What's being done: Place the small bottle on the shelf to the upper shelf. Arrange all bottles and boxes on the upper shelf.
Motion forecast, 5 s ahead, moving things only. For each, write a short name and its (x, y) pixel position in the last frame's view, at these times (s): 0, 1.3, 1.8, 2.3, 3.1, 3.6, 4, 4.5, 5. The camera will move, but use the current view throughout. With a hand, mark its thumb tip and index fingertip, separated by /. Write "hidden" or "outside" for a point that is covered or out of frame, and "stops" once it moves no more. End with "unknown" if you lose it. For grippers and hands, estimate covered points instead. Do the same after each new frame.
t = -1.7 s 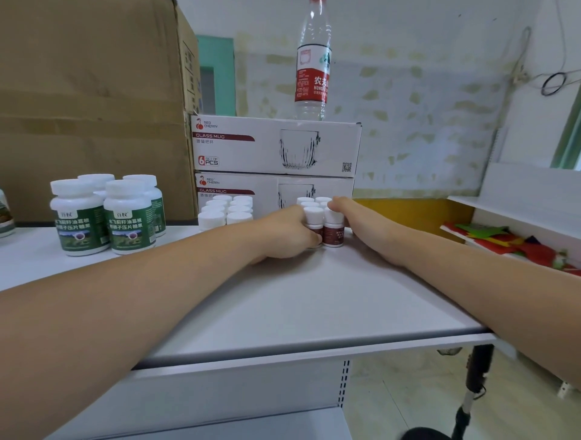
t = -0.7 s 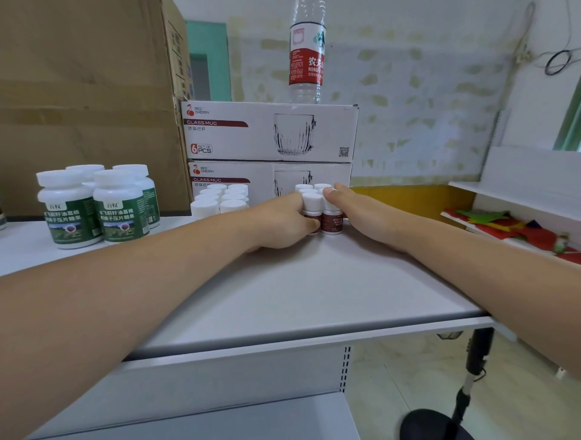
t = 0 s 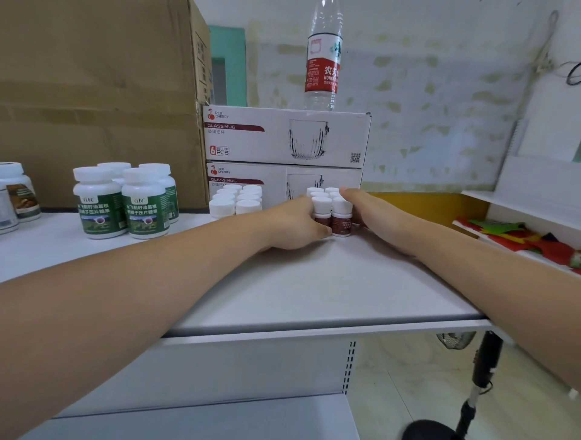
bunch of small white bottles with yellow labels: (236, 203) (236, 203) (237, 217) (238, 216) (241, 216) (245, 210) stops
left hand: (332, 227)/(335, 222) (239, 229)/(258, 174) (245, 244)/(256, 218) (245, 241)/(255, 223) (246, 242)/(248, 216) (130, 202)/(125, 127) (103, 218)/(104, 181) (123, 230)/(133, 176) (124, 231)/(129, 173)
right hand: (338, 190)/(318, 214) (260, 140)/(264, 146) (245, 172)/(231, 195) (243, 173)/(224, 201) (236, 156)/(236, 180) (202, 123)/(211, 112) (112, 158)/(181, 155) (105, 165)/(141, 171) (89, 163)/(145, 169)

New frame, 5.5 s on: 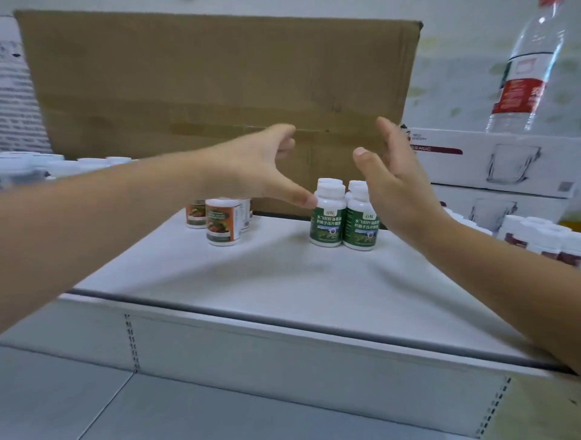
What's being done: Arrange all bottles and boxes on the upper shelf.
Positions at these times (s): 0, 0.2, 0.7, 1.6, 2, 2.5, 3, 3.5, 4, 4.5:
bunch of white bottles with orange labels: (221, 213) (221, 213) (221, 213) (216, 209) (219, 209) (216, 199) stops
left hand: (318, 203)/(294, 126) (234, 187)/(220, 111) (201, 231)/(220, 198) (204, 236)/(223, 182) (206, 234)/(222, 184) (195, 233)/(199, 176) (39, 175)/(57, 104) (50, 195)/(99, 155) (70, 213)/(116, 171) (75, 216)/(115, 179)
right hand: (359, 146)/(379, 115) (297, 137)/(310, 117) (194, 171)/(250, 160) (185, 191)/(203, 184) (186, 200)/(225, 188) (197, 176)/(230, 180) (62, 104)/(131, 94) (62, 157)/(151, 150) (55, 170)/(107, 166) (57, 173)/(105, 165)

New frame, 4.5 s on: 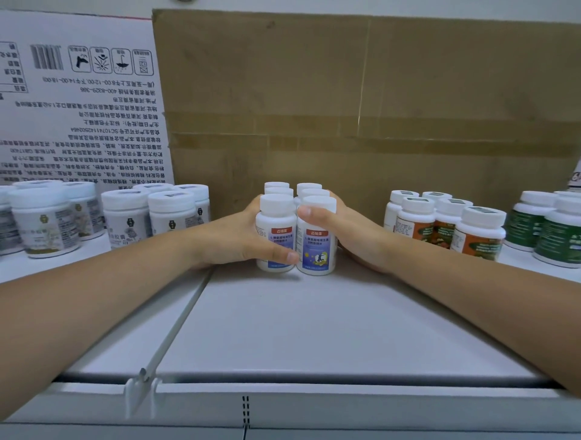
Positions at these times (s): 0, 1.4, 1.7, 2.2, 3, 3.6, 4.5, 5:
bunch of white jars with grey labels: (155, 215) (155, 215) (155, 215) (155, 215) (167, 223) (164, 224) (153, 216) (153, 216)
bunch of white jars with gold labels: (47, 218) (47, 218) (47, 218) (47, 218) (47, 218) (47, 218) (47, 218) (36, 229)
left hand: (297, 262)/(304, 210) (262, 275)/(237, 199) (154, 252)/(141, 175) (133, 238)/(121, 168) (148, 250)/(170, 208) (152, 250)/(168, 208) outside outside/(33, 190)
right hand: (292, 211)/(291, 195) (317, 166)/(323, 135) (259, 161)/(251, 112) (141, 180)/(216, 165) (154, 204)/(191, 190) (147, 194)/(216, 170) outside/(96, 162) outside/(97, 172)

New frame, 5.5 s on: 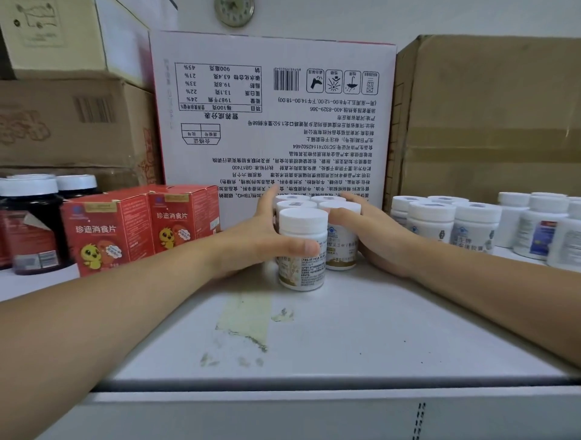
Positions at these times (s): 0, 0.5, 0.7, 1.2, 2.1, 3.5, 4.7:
left hand: (316, 254)/(282, 182) (317, 255)/(285, 183) (321, 257)/(306, 198) (322, 258)/(308, 200) (128, 169)/(105, 75) (92, 247)/(123, 180) (316, 269)/(305, 204)
right hand: (316, 217)/(325, 196) (318, 216)/(327, 195) (318, 211)/(324, 197) (317, 208)/(324, 196) (227, 114)/(255, 75) (169, 174)/(160, 198) (327, 202)/(314, 206)

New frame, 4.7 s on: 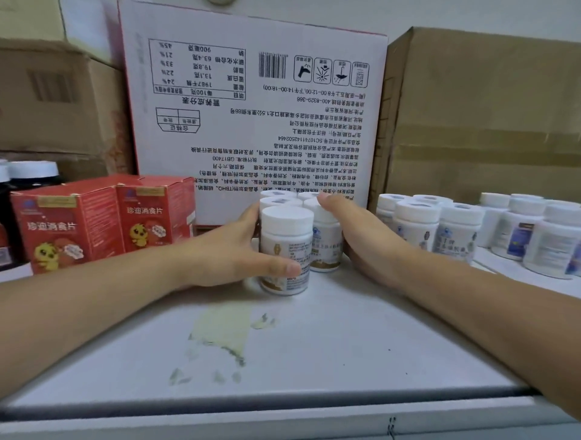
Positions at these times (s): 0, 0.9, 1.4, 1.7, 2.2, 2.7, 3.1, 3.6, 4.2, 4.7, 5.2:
bunch of white jars with gold labels: (297, 241) (309, 229) stops
left hand: (300, 272)/(290, 200) (61, 228)/(114, 107) outside outside outside outside outside outside outside outside outside
right hand: (313, 199)/(298, 203) (168, 83)/(194, 63) outside outside/(51, 176) outside/(54, 180) outside/(33, 183) outside/(36, 188) outside/(29, 187) outside/(53, 188) outside/(61, 184) outside/(63, 183)

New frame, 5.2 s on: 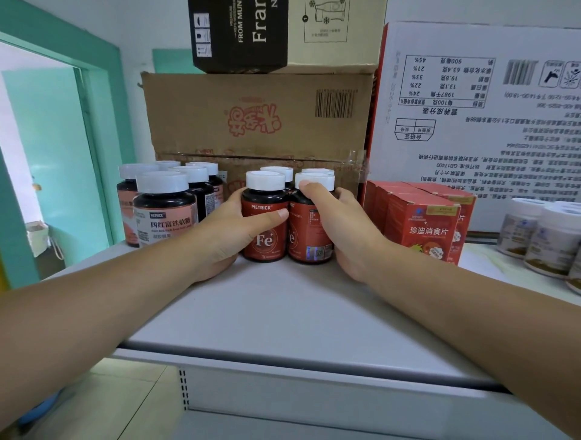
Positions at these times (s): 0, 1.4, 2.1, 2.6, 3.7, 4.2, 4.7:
bunch of dark bottles with pink labels: (170, 205) (170, 205) (170, 205) (170, 205) (163, 217) (160, 215) (153, 214)
left hand: (293, 216)/(279, 189) (290, 226)/(286, 193) (303, 230)/(276, 183) (174, 180)/(148, 62) (133, 230)/(154, 168) (133, 229)/(156, 171) (107, 245)/(149, 197)
right hand: (297, 182)/(320, 187) (294, 191)/(325, 181) (295, 182)/(322, 166) (227, 102)/(262, 68) (125, 203)/(195, 179) (123, 217)/(192, 182) (131, 222)/(168, 189)

